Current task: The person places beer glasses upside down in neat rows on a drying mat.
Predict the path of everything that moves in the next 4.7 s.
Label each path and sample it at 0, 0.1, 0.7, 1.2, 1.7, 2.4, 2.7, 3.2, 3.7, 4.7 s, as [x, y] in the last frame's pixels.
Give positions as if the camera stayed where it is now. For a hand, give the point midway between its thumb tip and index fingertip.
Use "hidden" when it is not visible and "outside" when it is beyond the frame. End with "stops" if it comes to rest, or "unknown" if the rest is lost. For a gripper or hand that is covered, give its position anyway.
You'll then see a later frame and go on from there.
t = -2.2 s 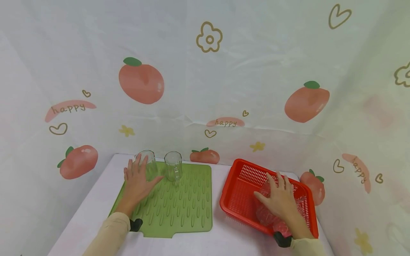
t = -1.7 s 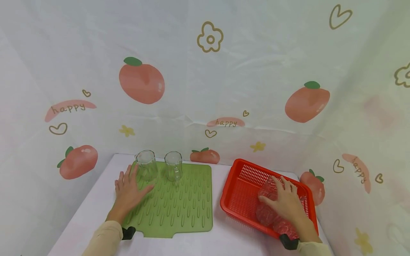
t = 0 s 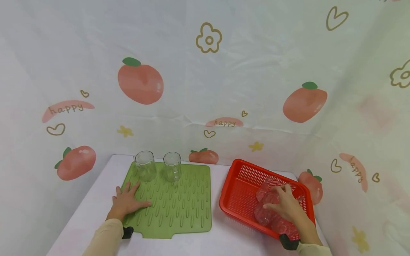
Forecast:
clear glass beer mug: [267, 210] [266, 210] [266, 210] [266, 209] [263, 209] [262, 208] [260, 207] [255, 201] [250, 192] [243, 182]
right hand: [266, 201] [266, 201] [264, 200] [264, 199] [263, 199] [260, 200] [259, 200] [253, 196] [252, 187] [248, 179]

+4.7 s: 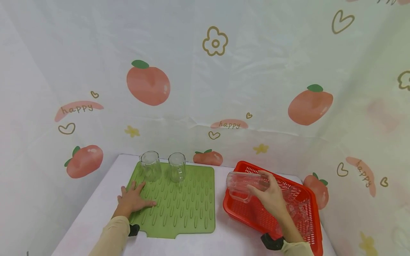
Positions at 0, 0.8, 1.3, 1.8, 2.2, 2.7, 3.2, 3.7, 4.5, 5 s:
clear glass beer mug: [247, 183] [235, 180] [226, 179] [217, 179] [213, 179] [207, 179] [204, 180] [197, 181] stops
right hand: [252, 180] [242, 176] [233, 176] [224, 175] [219, 175] [214, 176] [211, 176] [206, 177] [202, 178] [202, 179]

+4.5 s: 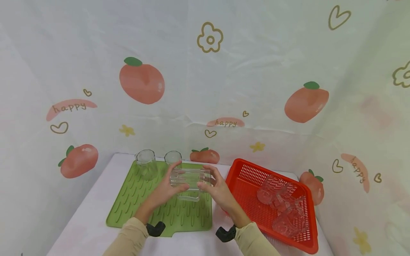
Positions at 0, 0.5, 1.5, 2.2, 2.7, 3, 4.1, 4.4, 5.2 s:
clear glass beer mug: [191, 179] [193, 179] [197, 176] [198, 176] [199, 175] [199, 171] [200, 169] stops
left hand: [183, 174] [186, 175] [196, 174] [201, 175] [204, 174] [205, 169] [206, 163] [205, 161] [202, 158]
right hand: [198, 176] [198, 177] [207, 181] [214, 180] [218, 183] [220, 184] [237, 184] [238, 184] [245, 182]

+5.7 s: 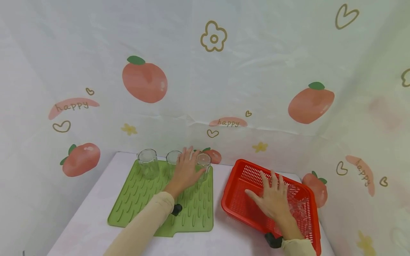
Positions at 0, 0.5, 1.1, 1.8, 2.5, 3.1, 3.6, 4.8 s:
left hand: [200, 160] [189, 163] [174, 173] [154, 186] [145, 193] [142, 196] stops
right hand: [253, 182] [257, 183] [260, 183] [263, 186] [270, 192] [275, 192] [269, 185] [268, 186]

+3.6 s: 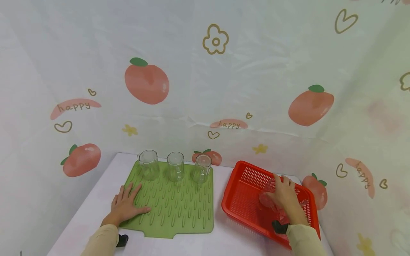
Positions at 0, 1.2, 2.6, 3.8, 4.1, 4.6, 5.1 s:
clear glass beer mug: [270, 194] [266, 194] [257, 188] [245, 176] [239, 175] [226, 175] [214, 174]
right hand: [269, 186] [268, 188] [259, 186] [248, 173] [242, 174] [232, 172] [225, 172]

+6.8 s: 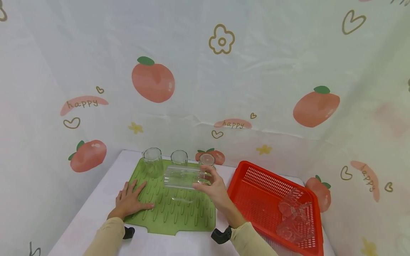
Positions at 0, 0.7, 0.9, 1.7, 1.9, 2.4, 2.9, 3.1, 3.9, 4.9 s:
clear glass beer mug: [186, 178] [174, 184] [171, 186] [167, 187] [165, 187] [160, 186] [160, 187] [159, 186] [158, 187] [150, 184]
left hand: [146, 195] [146, 194] [146, 192] [134, 173] [134, 171] [145, 170] [147, 171] [148, 173] [150, 178] [147, 180]
right hand: [195, 177] [182, 181] [180, 183] [175, 185] [175, 185] [170, 185] [168, 185] [169, 185] [167, 187] [176, 187]

